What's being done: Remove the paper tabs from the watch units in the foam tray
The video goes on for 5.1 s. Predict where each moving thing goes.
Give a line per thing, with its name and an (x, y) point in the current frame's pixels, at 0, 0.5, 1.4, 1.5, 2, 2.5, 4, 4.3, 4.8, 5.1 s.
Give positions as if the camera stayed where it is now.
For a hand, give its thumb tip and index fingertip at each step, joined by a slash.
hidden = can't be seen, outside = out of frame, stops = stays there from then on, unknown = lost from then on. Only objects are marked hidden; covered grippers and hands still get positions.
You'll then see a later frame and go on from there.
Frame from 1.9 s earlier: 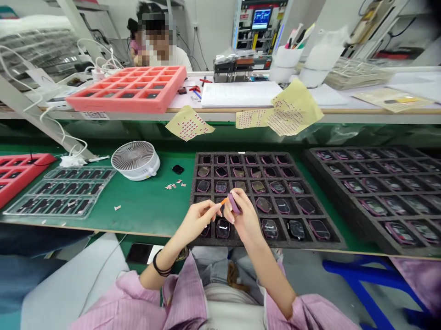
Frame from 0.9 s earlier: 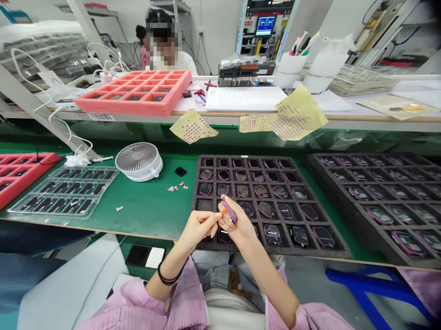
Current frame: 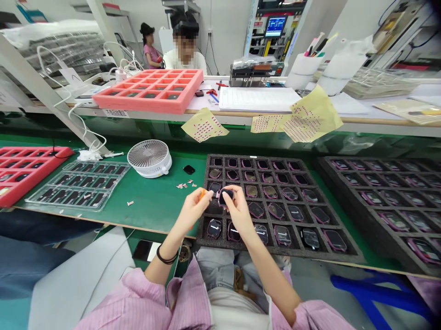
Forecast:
orange pry tool: (205, 197) (191, 194) (207, 198) (218, 203) (237, 210) (237, 205) (250, 207) (251, 207) (250, 206) (248, 197)
purple watch unit: (226, 197) (226, 196) (214, 204) stops
purple watch unit: hidden hidden (233, 208) (236, 203) (244, 208) (244, 206) hidden hidden hidden hidden
small paper tab: (214, 194) (201, 191) hidden hidden hidden hidden hidden hidden hidden hidden
left hand: (211, 192)/(204, 202) (196, 188)/(194, 200) (207, 200)/(211, 200) (217, 206)/(221, 212) (237, 212)/(238, 225) (235, 205)/(234, 221) (248, 210)/(245, 222) (248, 212)/(248, 224) (249, 206)/(244, 221) (252, 203)/(242, 214)
right hand: (225, 194)/(226, 191) (227, 192)/(227, 188) (229, 206)/(231, 206) (231, 203)/(232, 198) (242, 196)/(243, 200) (239, 194)/(240, 200) (254, 195)/(253, 198) (257, 194)/(257, 202) (253, 193)/(254, 205) (255, 197)/(254, 197)

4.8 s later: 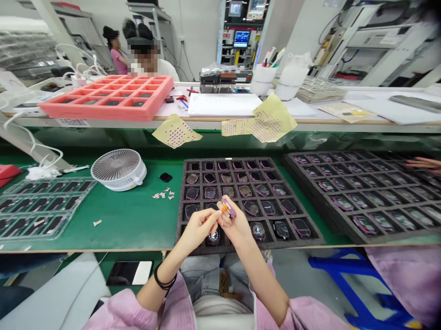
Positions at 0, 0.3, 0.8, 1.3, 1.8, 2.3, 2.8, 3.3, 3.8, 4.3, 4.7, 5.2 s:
orange pry tool: (223, 209) (220, 200) (164, 199) (238, 212) (241, 213) (239, 208) (196, 200) (165, 195) (245, 212) (247, 214) (244, 213) (243, 215)
purple watch unit: (269, 207) (269, 207) (269, 207) (269, 207) (269, 207) (269, 207) (270, 207) (270, 207) (259, 206) (253, 210) (250, 210) (248, 213)
left hand: (221, 210)/(219, 225) (224, 207)/(217, 218) (170, 199)/(165, 201) (234, 216)/(236, 226) (239, 214)/(237, 229) (240, 210)/(234, 225) (204, 201)/(196, 211) (171, 196)/(164, 197) (242, 215)/(243, 227) (244, 217)/(243, 232) (242, 217)/(241, 231) (245, 215)/(242, 231)
right hand: (225, 196)/(227, 208) (227, 200)/(227, 200) (240, 203)/(241, 200) (251, 198)/(249, 192) (246, 196)/(247, 202) (239, 196)/(240, 206) (254, 194)/(253, 196) (264, 200)/(270, 205) (261, 196)/(259, 197) (252, 197)/(251, 202) (249, 198)/(250, 203) (247, 199)/(247, 207)

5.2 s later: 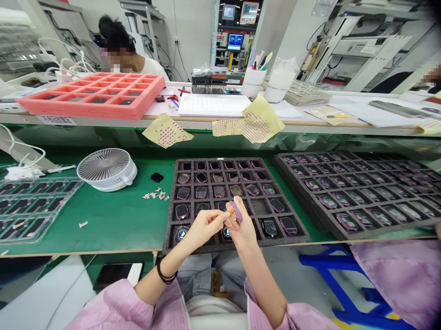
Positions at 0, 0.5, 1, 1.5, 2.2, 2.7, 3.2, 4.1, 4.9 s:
orange pry tool: (231, 214) (218, 210) (159, 197) (237, 219) (253, 208) (251, 207) (247, 209) (224, 206) (164, 193)
purple watch unit: (236, 212) (229, 212) (264, 202) stops
purple watch unit: (277, 205) (277, 205) (278, 204) (279, 202) (259, 205) (256, 206) (252, 209) (239, 207) (280, 202)
left hand: (232, 213)/(230, 229) (229, 212)/(219, 222) (165, 198)/(160, 206) (233, 221)/(234, 221) (253, 210)/(251, 219) (248, 209)/(246, 220) (246, 211)/(242, 222) (232, 206)/(222, 216) (168, 194)/(169, 191)
right hand: (235, 198)/(236, 205) (224, 200)/(229, 203) (259, 197)/(261, 200) (271, 198)/(278, 201) (258, 192)/(259, 200) (258, 192)/(257, 201) (250, 194)/(249, 205) (243, 194)/(243, 199) (284, 217)/(291, 224)

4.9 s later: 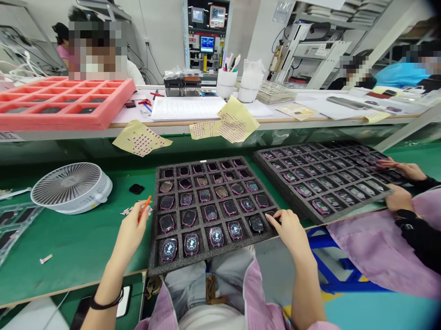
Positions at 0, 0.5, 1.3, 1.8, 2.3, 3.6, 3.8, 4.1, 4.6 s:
orange pry tool: (144, 208) (202, 221) (230, 218) (226, 217) (169, 213) (236, 225) (235, 226) (235, 228) (222, 226)
purple watch unit: (276, 218) (277, 211) (237, 213) (232, 215) (265, 211) (274, 220) stops
black watch unit: (256, 224) (256, 224) (256, 224) (256, 224) (256, 224) (241, 220) (240, 222) (240, 225) (232, 229)
left hand: (149, 208)/(150, 205) (197, 228)/(200, 232) (223, 225)/(226, 238) (221, 220)/(220, 236) (178, 214)/(175, 225) (231, 230)/(233, 245) (229, 229)/(231, 246) (233, 232)/(230, 250) (232, 225)/(227, 239)
right hand: (268, 213)/(275, 219) (266, 208)/(272, 206) (234, 201)/(233, 210) (228, 202)/(230, 214) (262, 202)/(262, 204) (238, 208)/(239, 213) (237, 209)/(239, 215) (235, 212)/(236, 220) (228, 212)/(229, 217)

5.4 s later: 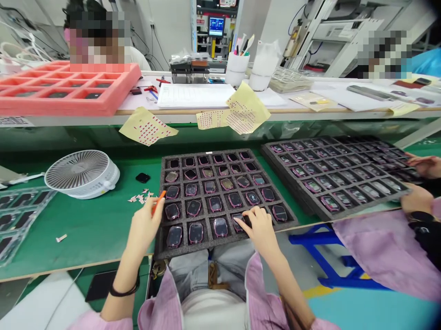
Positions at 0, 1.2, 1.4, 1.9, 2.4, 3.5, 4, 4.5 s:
orange pry tool: (158, 202) (232, 221) (232, 222) (219, 224) (132, 203) (214, 223) (213, 222) (166, 216)
black watch unit: (247, 220) (261, 220) stops
purple watch unit: (238, 224) (238, 218) (237, 220) (227, 226) (241, 223) hidden (239, 227) (239, 227)
left hand: (163, 202)/(163, 204) (228, 226)/(230, 242) (229, 226)/(227, 243) (229, 223)/(223, 234) (138, 203)/(137, 208) (210, 226)/(212, 241) (210, 225)/(211, 240) (175, 212)/(168, 227)
right hand: (237, 219)/(242, 219) (234, 206)/(235, 212) (233, 206)/(232, 211) (228, 212)/(228, 213) (232, 224)/(235, 221) (215, 207)/(217, 210) (212, 208)/(216, 217) unknown

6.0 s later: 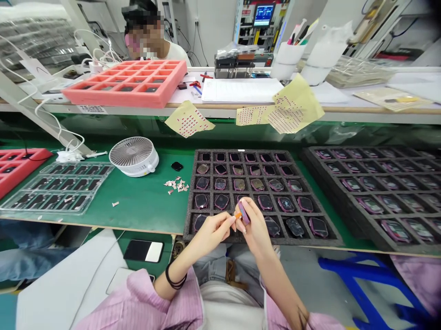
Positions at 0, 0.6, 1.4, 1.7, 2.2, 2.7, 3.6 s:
orange pry tool: (238, 215) (239, 217) (186, 201) (172, 187) (171, 200) (223, 210) (230, 211)
purple watch unit: (244, 212) (243, 216) (231, 224) (227, 226) stops
purple watch unit: (199, 223) (199, 223) (199, 223) (199, 223) (196, 227) (231, 212) (241, 214)
left hand: (234, 217)/(233, 231) (237, 219)/(233, 234) (193, 197)/(189, 208) (175, 188)/(175, 189) (170, 200)/(177, 198) (217, 210)/(221, 218) (226, 214)/(226, 226)

